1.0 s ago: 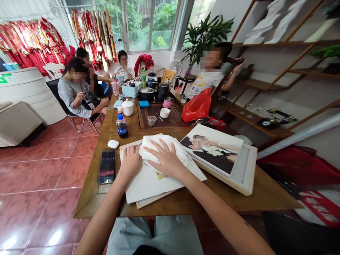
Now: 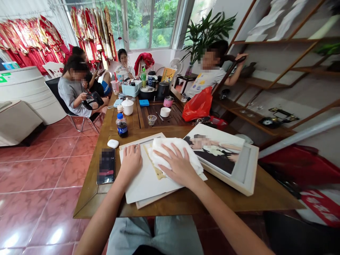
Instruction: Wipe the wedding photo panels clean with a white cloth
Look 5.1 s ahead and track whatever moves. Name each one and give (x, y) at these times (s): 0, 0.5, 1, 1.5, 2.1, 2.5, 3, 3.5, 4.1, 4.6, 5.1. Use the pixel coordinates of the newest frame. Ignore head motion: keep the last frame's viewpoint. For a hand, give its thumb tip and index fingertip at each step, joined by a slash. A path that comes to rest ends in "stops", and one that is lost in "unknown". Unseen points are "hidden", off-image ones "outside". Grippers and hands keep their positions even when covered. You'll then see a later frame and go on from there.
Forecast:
white cloth: (176, 157) (184, 155) (172, 163) (190, 162) (173, 171) (194, 168) (175, 175) (157, 184) (190, 179) (185, 156) (187, 159)
right hand: (160, 163)/(154, 152) (167, 160)/(162, 149) (157, 174)/(149, 161) (172, 166)/(166, 155) (156, 181)/(147, 168) (176, 173)/(168, 161) (159, 190)/(148, 176) (148, 209)/(133, 192) (176, 192)/(165, 177) (168, 161)/(161, 150) (170, 168)/(164, 155)

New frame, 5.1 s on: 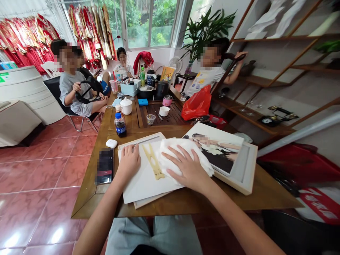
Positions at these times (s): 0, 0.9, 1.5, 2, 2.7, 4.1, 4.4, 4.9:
white cloth: (185, 158) (186, 157) (175, 148) (168, 152) (166, 151) (185, 165) (187, 160) (183, 153)
right hand: (168, 168)/(162, 154) (169, 164)/(164, 151) (160, 153)/(154, 143) (155, 160)/(147, 150) (151, 159)/(144, 149) (167, 172)/(160, 157) (167, 168)/(161, 155) (166, 160)/(161, 147)

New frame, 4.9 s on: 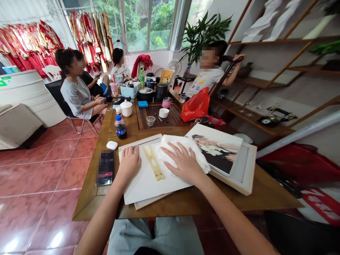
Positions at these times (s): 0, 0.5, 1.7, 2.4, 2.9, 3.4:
white cloth: (183, 154) (198, 175) (194, 172) (189, 172) (190, 162) (179, 163)
white photo panel with yellow stand: (160, 172) (160, 172) (156, 171) (152, 173) (139, 170) (112, 179)
left hand: (137, 155)/(138, 146) (130, 157)/(138, 150) (122, 178)/(137, 173) (121, 182)/(131, 176) (103, 191)/(113, 180) (71, 212)/(87, 196)
right hand: (166, 161)/(161, 149) (181, 179)/(171, 167) (188, 181)/(173, 171) (181, 188)/(170, 172) (196, 173)/(194, 159) (164, 177)/(158, 162)

